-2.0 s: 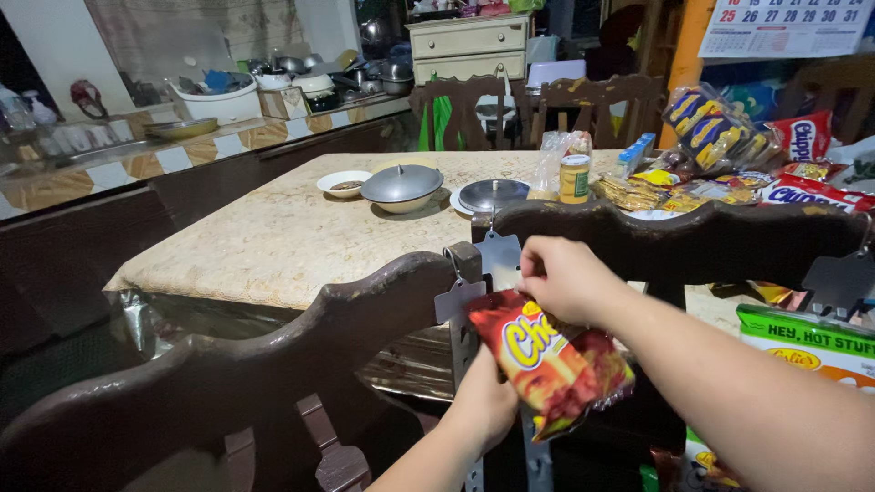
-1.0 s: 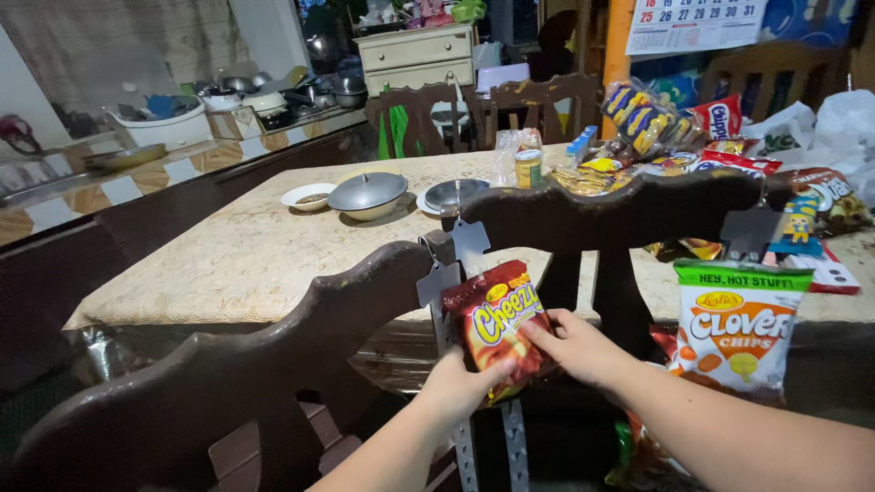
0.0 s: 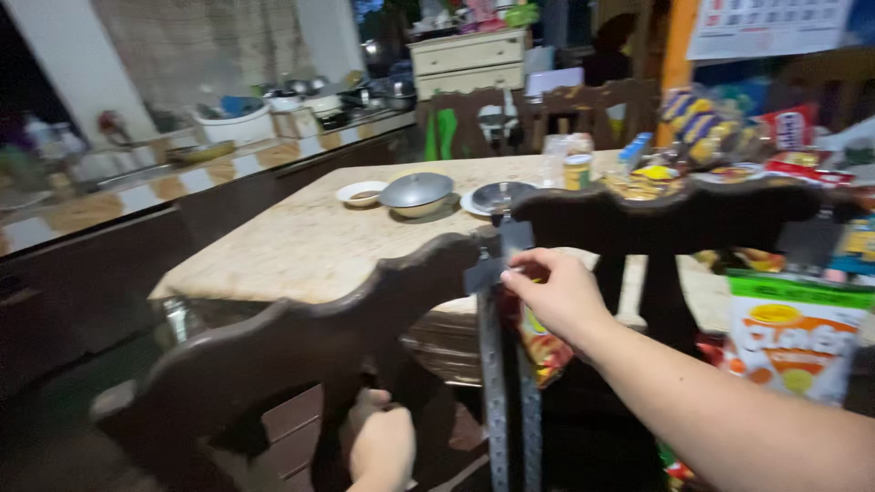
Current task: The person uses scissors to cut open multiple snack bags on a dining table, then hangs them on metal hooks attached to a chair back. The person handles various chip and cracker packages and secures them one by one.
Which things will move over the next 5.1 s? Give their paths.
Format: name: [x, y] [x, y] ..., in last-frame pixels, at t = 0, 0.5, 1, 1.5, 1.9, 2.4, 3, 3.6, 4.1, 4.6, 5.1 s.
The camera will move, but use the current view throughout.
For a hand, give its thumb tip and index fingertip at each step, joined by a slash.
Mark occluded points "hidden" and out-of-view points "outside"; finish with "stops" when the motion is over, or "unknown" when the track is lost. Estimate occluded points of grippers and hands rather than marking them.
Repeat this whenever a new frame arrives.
dark wooden chair: [321, 348] [311, 352] [325, 340] [325, 339] [329, 315] stops
red Chippy snack bag: [807, 169] [807, 169] [807, 169] [807, 169] [807, 169] [807, 169] [807, 169] [807, 169] [775, 200] [779, 176] outside
blue Roller Coaster snack bag: hidden hidden hidden hidden hidden hidden hidden hidden [813, 189] [817, 188] outside
gray hanging clip strip with hook: [483, 276] [435, 246] stops
left hand: [395, 413]/[382, 404] [341, 431]/[311, 430] [385, 399]/[363, 394] [371, 379]/[352, 384] [341, 389]/[308, 394] [517, 323]/[517, 321] [831, 178]/[831, 175] [805, 162]/[795, 162] [766, 180]/[782, 178] [749, 151]/[756, 146] outside
right hand: [508, 279]/[511, 271] [400, 268]/[428, 318] [383, 252]/[383, 265] [370, 239]/[365, 270] [439, 320]/[442, 328] [568, 318]/[567, 324] outside outside [827, 186]/[823, 195] [815, 197]/[812, 195] outside

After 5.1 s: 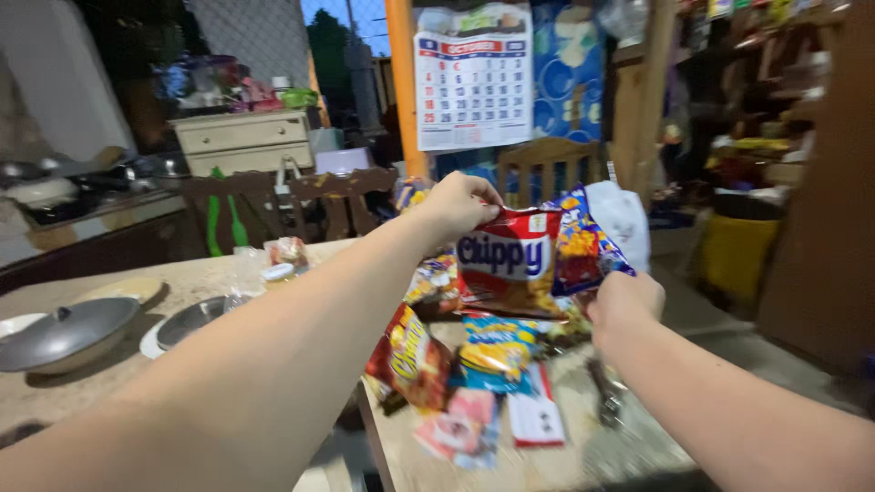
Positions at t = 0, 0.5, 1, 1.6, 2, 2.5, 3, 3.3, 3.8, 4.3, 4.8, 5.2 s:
red Chippy snack bag: [506, 262] outside outside outside outside outside outside outside outside outside outside outside
blue Roller Coaster snack bag: [585, 246] [633, 386] outside outside outside outside outside outside outside outside outside outside
left hand: [496, 212]/[497, 211] [558, 425]/[559, 425] outside outside outside outside outside outside outside outside outside outside
right hand: [610, 283]/[608, 265] [693, 487]/[675, 469] outside outside outside outside outside outside outside outside outside outside

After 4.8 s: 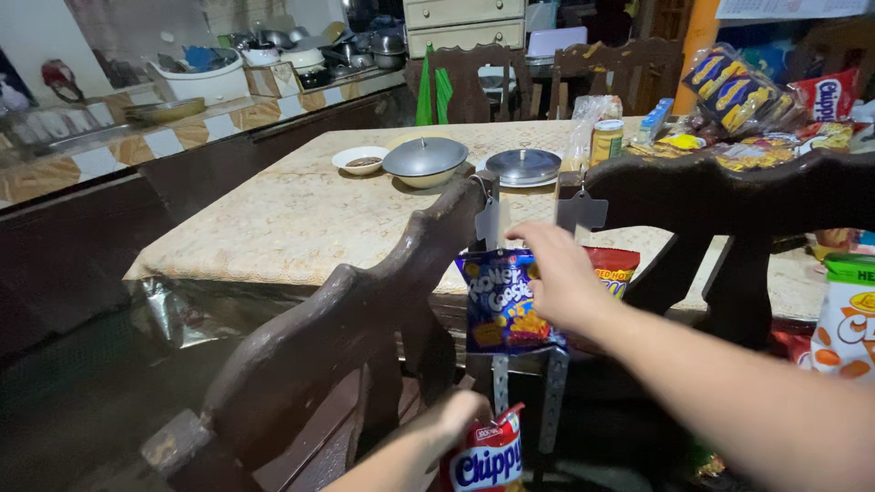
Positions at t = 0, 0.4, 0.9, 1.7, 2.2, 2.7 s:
red Chippy snack bag: [487, 462] [536, 454] [569, 450] [537, 375] [593, 365] [598, 371]
gray hanging clip strip with hook: [487, 223] [487, 223] [487, 223] [489, 218] [494, 213] [504, 213]
left hand: [485, 422]/[493, 430] [523, 406]/[524, 405] [457, 363]/[464, 348] [498, 359]/[514, 356] [518, 341]/[522, 325] [518, 337]/[515, 339]
right hand: [533, 278]/[512, 239] [541, 423]/[536, 408] [581, 403]/[576, 394] [534, 318]/[533, 322] [567, 302]/[567, 304] [584, 302]/[574, 301]

